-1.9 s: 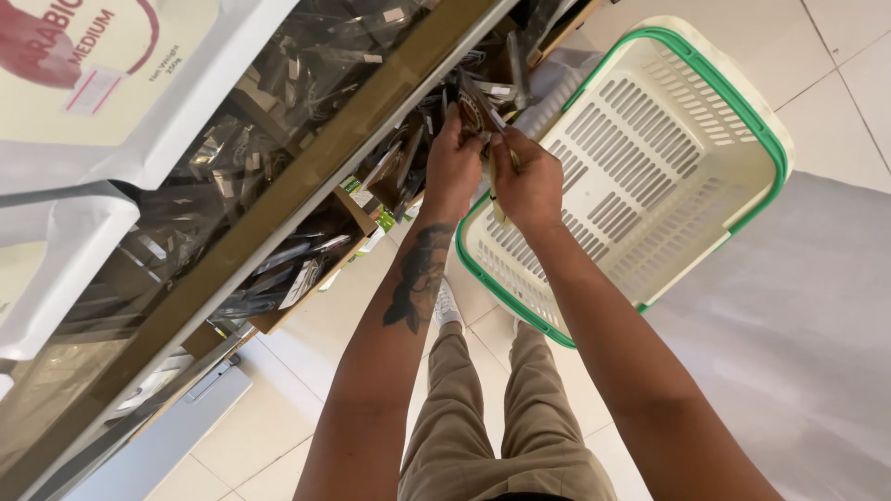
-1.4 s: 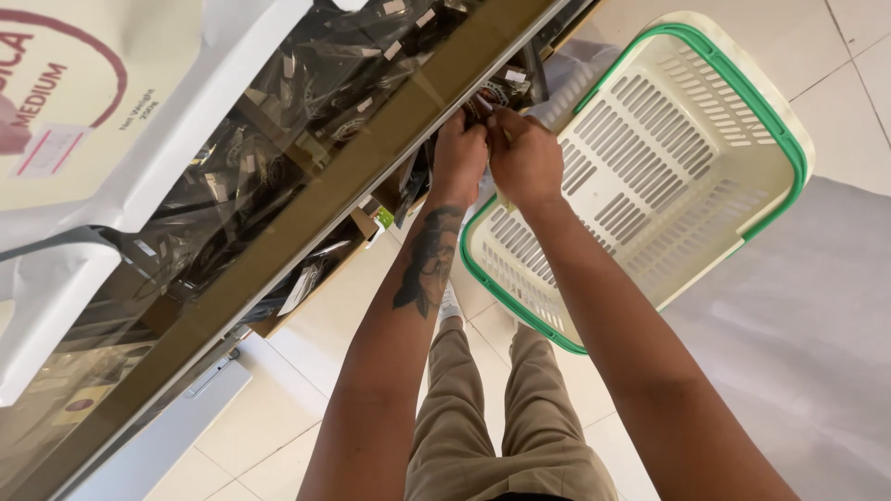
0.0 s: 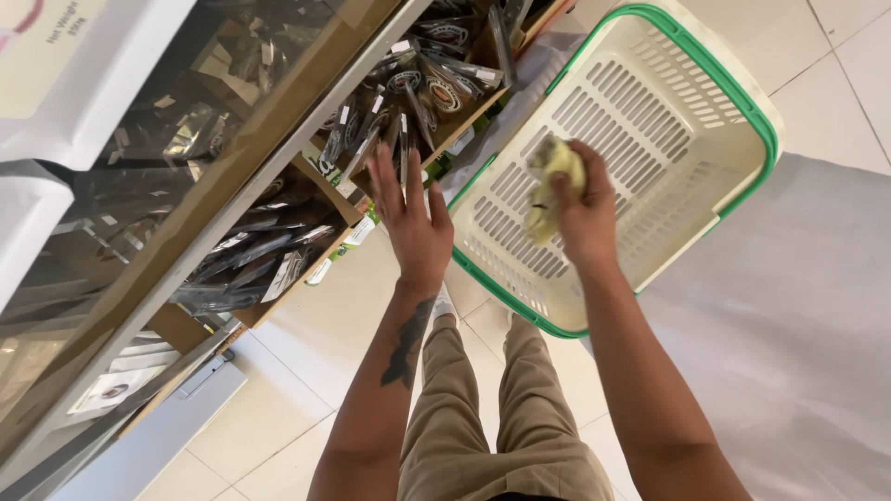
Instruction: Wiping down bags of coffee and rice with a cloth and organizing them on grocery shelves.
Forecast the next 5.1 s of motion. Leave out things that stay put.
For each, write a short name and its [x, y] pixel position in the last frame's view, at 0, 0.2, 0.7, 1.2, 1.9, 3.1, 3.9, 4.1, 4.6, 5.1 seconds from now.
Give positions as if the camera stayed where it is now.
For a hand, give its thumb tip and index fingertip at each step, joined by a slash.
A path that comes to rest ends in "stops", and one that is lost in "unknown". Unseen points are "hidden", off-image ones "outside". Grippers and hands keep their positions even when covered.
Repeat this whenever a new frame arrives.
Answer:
yellow patterned cloth: [551, 188] [579, 195] [512, 262] [586, 360] outside outside outside outside outside outside
left hand: [433, 186]/[415, 152] [463, 235]/[452, 202] [483, 212]/[503, 199] [520, 284]/[565, 231] outside/[489, 429] outside outside outside outside outside
right hand: [555, 175]/[565, 147] [583, 205]/[593, 168] [530, 272]/[529, 229] [593, 411]/[608, 333] outside outside outside outside outside outside

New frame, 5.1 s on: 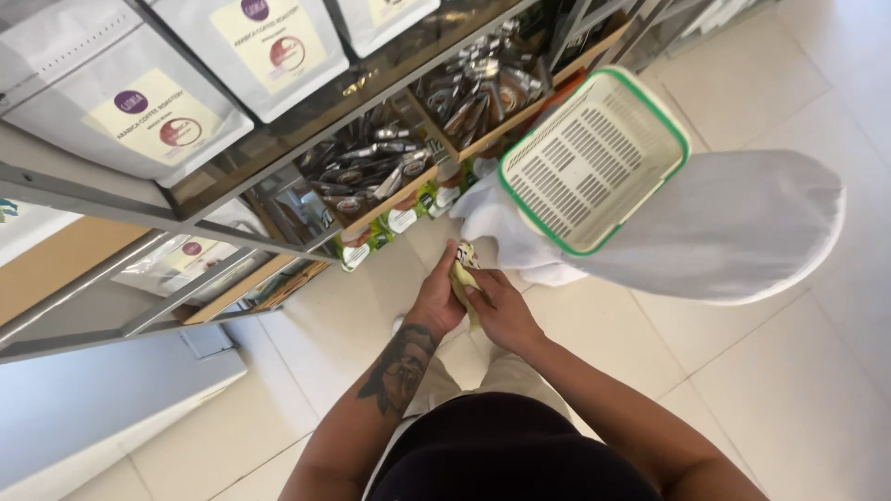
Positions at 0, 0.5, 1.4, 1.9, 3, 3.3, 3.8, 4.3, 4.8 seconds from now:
yellow patterned cloth: [464, 274] [516, 264] [599, 234] [544, 251] [466, 237] [466, 237] [462, 252] [536, 349] [730, 391]
green Adlai rice bag: [402, 213] [402, 213] [402, 213] [402, 213] [444, 202] [445, 198] [459, 224] [515, 289] [533, 210]
left hand: [449, 243]/[466, 250] [505, 253]/[531, 257] [607, 259]/[609, 238] [500, 242]/[500, 236] [421, 217]/[416, 217] [426, 221]/[422, 226] [437, 246]/[435, 251] [464, 260]/[500, 275] [471, 230]/[493, 199]
right hand: [470, 292]/[466, 270] [512, 267]/[521, 247] [607, 254]/[612, 239] [549, 248]/[542, 247] [471, 231]/[465, 231] [471, 224]/[465, 227] [461, 221]/[459, 223] [525, 290]/[518, 287] [752, 376]/[740, 359]

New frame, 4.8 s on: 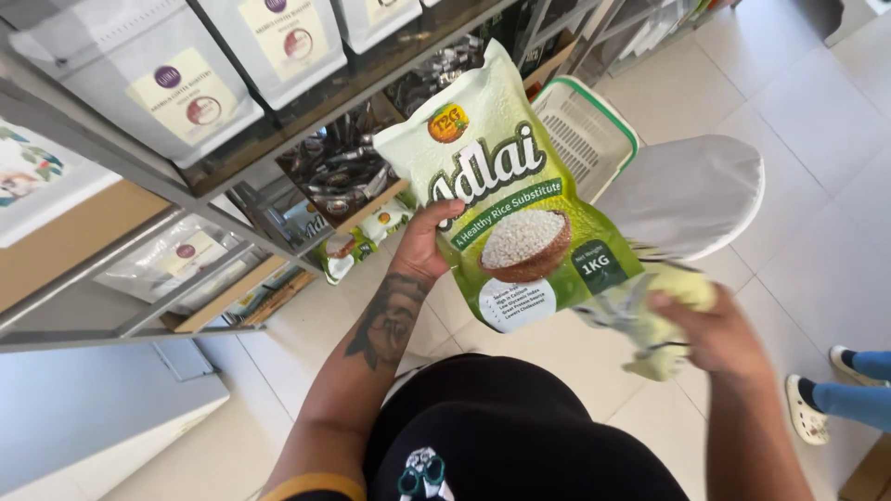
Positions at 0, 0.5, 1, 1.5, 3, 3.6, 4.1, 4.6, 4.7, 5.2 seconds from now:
yellow patterned cloth: [651, 315] [500, 201] [462, 209] [478, 52] [475, 236] [490, 240] [600, 86] [492, 45] [450, 79] [548, 40]
green Adlai rice bag: [504, 195] [442, 168] [409, 164] [393, 199] [304, 177] [316, 138] [387, 143] [326, 124] [311, 144] [391, 174]
left hand: [460, 208]/[474, 186] [421, 179]/[422, 153] [400, 189]/[410, 164] [436, 227]/[426, 178] [312, 182]/[328, 158] [280, 172]/[307, 136] [291, 188]/[361, 174] [354, 207]/[280, 99] [362, 232]/[344, 121] [397, 251]/[404, 198]
right hand: [663, 300]/[657, 292] [458, 261]/[471, 229] [438, 282]/[426, 230] [467, 149]/[467, 113] [465, 220]/[470, 202] [479, 207]/[485, 185] [548, 79]/[574, 40] [449, 76]/[451, 41] [437, 128]/[464, 51] [518, 84]/[547, 50]

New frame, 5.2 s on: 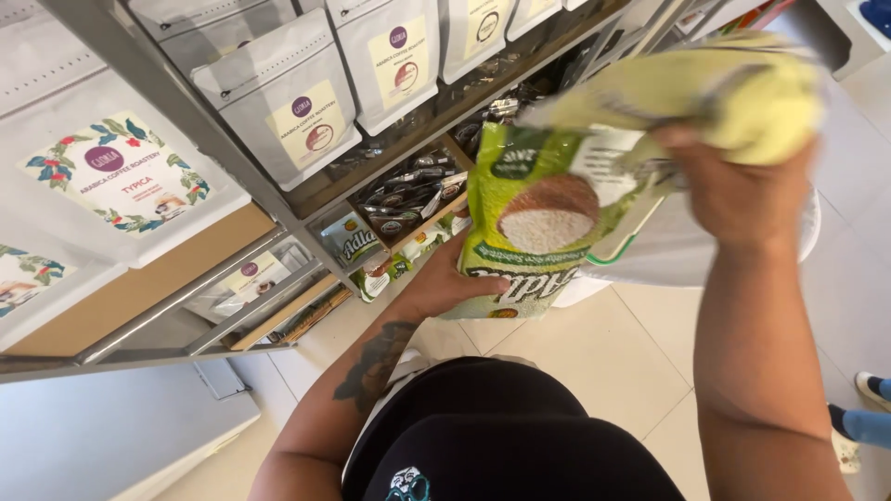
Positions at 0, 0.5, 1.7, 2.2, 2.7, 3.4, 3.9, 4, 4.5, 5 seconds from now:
yellow patterned cloth: [710, 95] [510, 226] [505, 200] [547, 232] [572, 278] [623, 294] [625, 281] [619, 253] [520, 192] [502, 190]
green Adlai rice bag: [543, 223] [487, 187] [464, 190] [442, 164] [492, 208] [503, 277] [532, 234] [498, 214] [460, 233] [466, 239]
left hand: [507, 286]/[501, 231] [486, 261]/[468, 206] [457, 244]/[446, 206] [429, 218]/[422, 187] [446, 219]/[446, 191] [457, 260]/[524, 246] [481, 283]/[488, 215] [471, 281]/[462, 224] [461, 280]/[460, 239] [468, 291]/[466, 250]
right hand: [672, 134]/[706, 103] [495, 292]/[540, 200] [483, 255]/[508, 204] [530, 232]/[530, 221] [548, 263]/[536, 214] [586, 263]/[553, 244] [620, 215]/[590, 202] [631, 214]/[606, 194] [493, 236]/[518, 181] [491, 219]/[537, 166]

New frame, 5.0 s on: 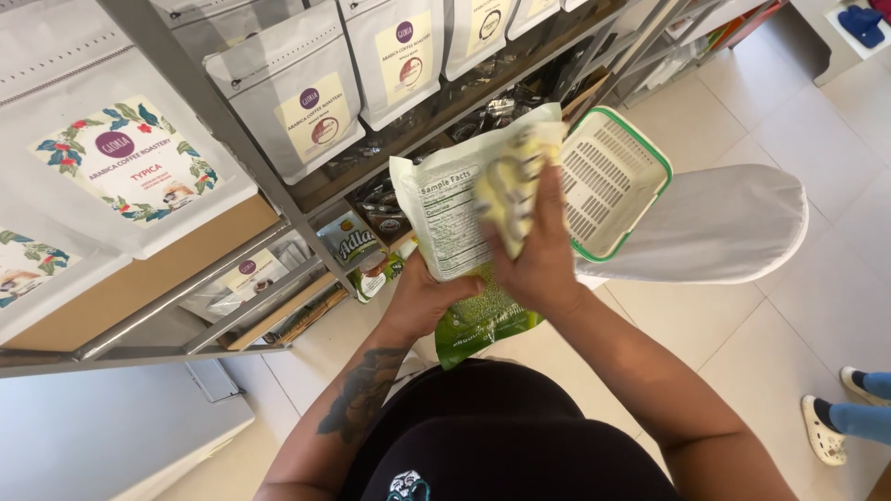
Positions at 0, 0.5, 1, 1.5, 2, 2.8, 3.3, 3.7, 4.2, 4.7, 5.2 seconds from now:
yellow patterned cloth: [512, 184] [445, 210] [488, 170] [501, 244] [522, 133] [579, 218] [615, 241] [628, 241] [616, 216] [607, 214] [595, 225]
green Adlai rice bag: [473, 234] [489, 236] [468, 235] [441, 198] [458, 204] [530, 202] [588, 208] [603, 206] [598, 189] [592, 184] [588, 160]
left hand: [475, 285]/[473, 245] [473, 284]/[463, 235] [472, 280]/[464, 231] [432, 222]/[430, 197] [446, 230]/[446, 203] [540, 239]/[520, 199] [582, 204]/[580, 193] [576, 211]/[566, 212] [572, 195]/[565, 192] [564, 194]/[548, 180] [583, 200]/[574, 198]
right hand: [502, 213]/[546, 160] [437, 258]/[443, 211] [466, 228]/[467, 178] [490, 290]/[477, 258] [495, 186]/[510, 138] [570, 197]/[563, 182] [602, 216]/[591, 205] [618, 216]/[617, 214] [608, 197]/[610, 198] [598, 200]/[603, 198] [589, 217]/[591, 218]

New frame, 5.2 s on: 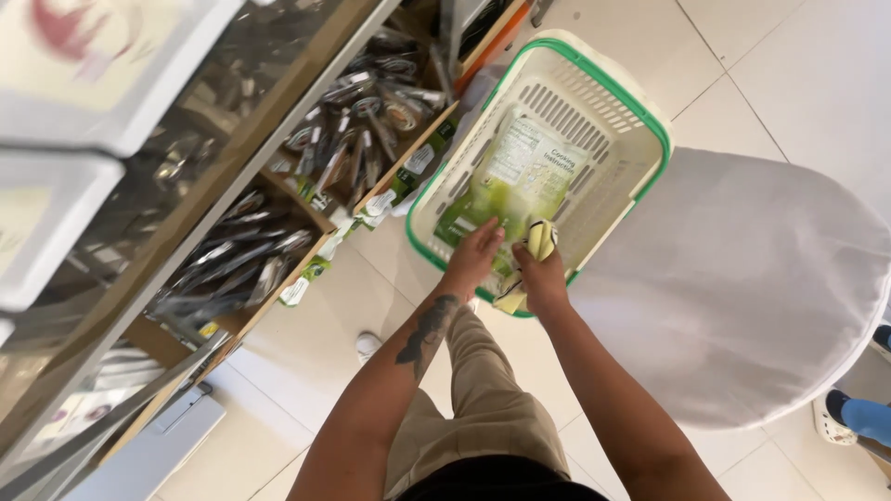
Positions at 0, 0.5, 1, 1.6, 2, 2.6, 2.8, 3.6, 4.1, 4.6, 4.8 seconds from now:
yellow patterned cloth: [529, 259] [402, 346] [361, 385] [338, 306] [346, 272] [347, 269] [340, 281] [288, 426] outside outside hidden
green Adlai rice bag: [295, 288] [295, 288] [295, 288] [295, 288] [295, 288] [303, 228] [297, 241] [355, 355] [326, 479] outside outside
left hand: [502, 235]/[496, 220] [385, 326]/[397, 300] [334, 367]/[350, 352] [318, 290]/[323, 279] [313, 271]/[313, 262] [320, 274]/[317, 272] [311, 295]/[270, 306] [317, 414]/[303, 386] outside outside unknown
right hand: [518, 249]/[525, 245] [403, 334]/[390, 319] [357, 360]/[350, 357] [338, 276]/[328, 283] [336, 260]/[335, 250] [335, 256]/[335, 252] [328, 275]/[329, 268] [272, 449]/[288, 423] outside outside outside

